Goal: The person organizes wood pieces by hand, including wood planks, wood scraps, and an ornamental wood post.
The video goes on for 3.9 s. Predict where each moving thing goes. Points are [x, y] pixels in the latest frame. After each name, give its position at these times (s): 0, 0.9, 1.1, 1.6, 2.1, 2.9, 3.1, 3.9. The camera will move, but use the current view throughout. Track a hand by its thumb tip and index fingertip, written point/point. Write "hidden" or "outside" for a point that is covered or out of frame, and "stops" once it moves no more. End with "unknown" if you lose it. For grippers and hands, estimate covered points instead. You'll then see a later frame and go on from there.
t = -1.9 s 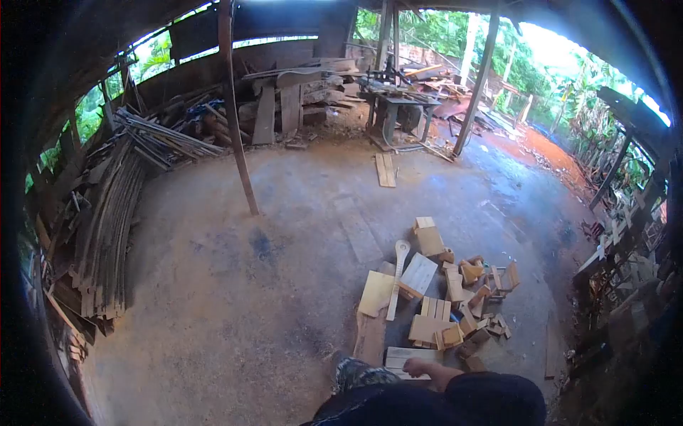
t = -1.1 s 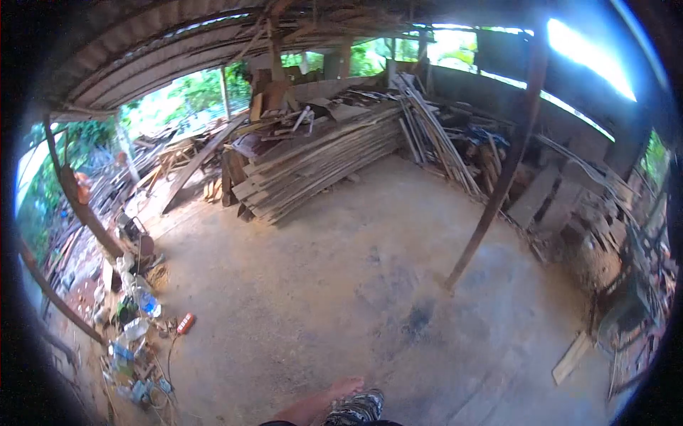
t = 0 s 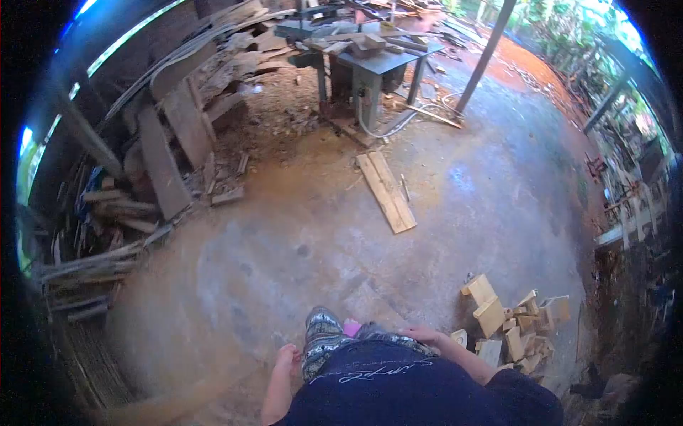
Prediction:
ornamental carved wood post: hidden [364, 10] [364, 10] [364, 10] [364, 10] [367, 13] [366, 12] outside
left hand: [295, 348]/[295, 348] [357, 107]/[357, 108] [387, 96]/[385, 100] [416, 60]/[414, 60] [421, 48]/[418, 45] [421, 39]/[415, 38] [420, 41]/[415, 41] [378, 37]/[373, 49]
right hand: [401, 332]/[399, 337] [421, 144]/[423, 149] [439, 123]/[440, 126] [452, 95]/[454, 98] [422, 39]/[420, 35] [382, 19]/[379, 20] [382, 18]/[380, 19] [413, 6]/[412, 5]

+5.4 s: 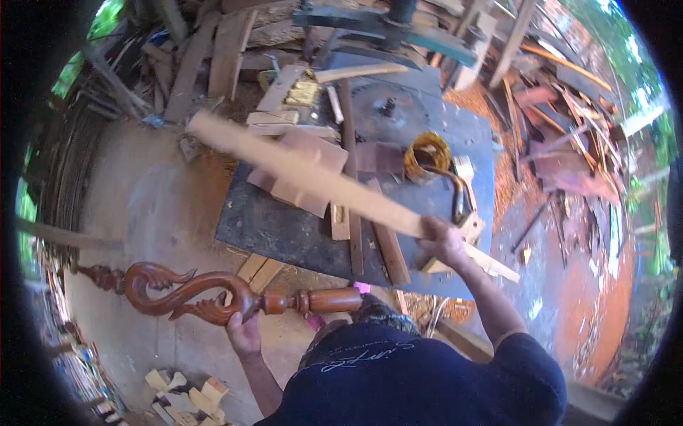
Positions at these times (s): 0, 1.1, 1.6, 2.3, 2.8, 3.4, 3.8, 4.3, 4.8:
ornamental carved wood post: [213, 296] [181, 335] [164, 330] [172, 291] [173, 220] [169, 233] [161, 253] [160, 283] [172, 279]
long light tapered plank: [347, 194] [307, 228] stops
long dark wood strip: [351, 165] [351, 157] [344, 126] [295, 214] [277, 214] stops
short light wood plank: [361, 71] [361, 71] [361, 71] [361, 71] [361, 71] [348, 68] [333, 45] [342, 218] [343, 229]
left hand: [235, 316]/[234, 296] [205, 358]/[196, 329] [193, 353]/[186, 329] [188, 315]/[189, 291] [186, 254]/[192, 237] [185, 270]/[190, 258] [180, 279]/[185, 264] [176, 308]/[178, 289] [181, 303]/[187, 283]
right hand: [419, 242]/[424, 220] [351, 178]/[356, 176] [338, 159]/[343, 156] [322, 230]/[316, 219] [342, 100]/[343, 96] [331, 77]/[328, 66] [356, 24]/[361, 11] [395, 211]/[394, 206] [388, 238]/[389, 237]

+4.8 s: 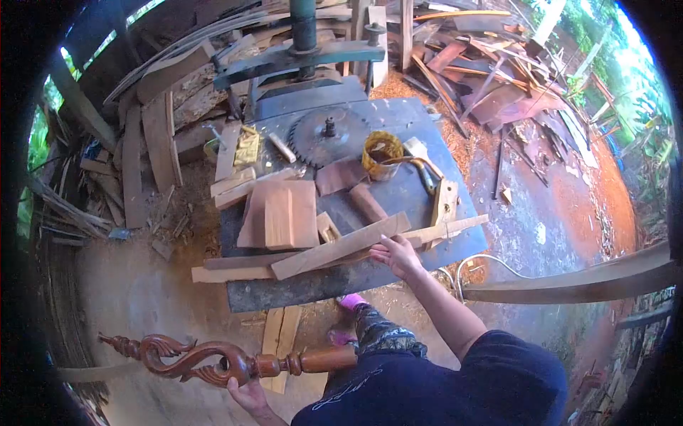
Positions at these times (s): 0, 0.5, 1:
ornamental carved wood post: [213, 361] [224, 331] [227, 307]
yellow plastic tub: [382, 155] [382, 153] [412, 182]
left hand: [232, 379]/[228, 360] [237, 350]/[230, 334] [236, 324]/[234, 309]
right hand: [383, 233]/[384, 233] [394, 171]/[392, 164] [388, 188]/[388, 174]

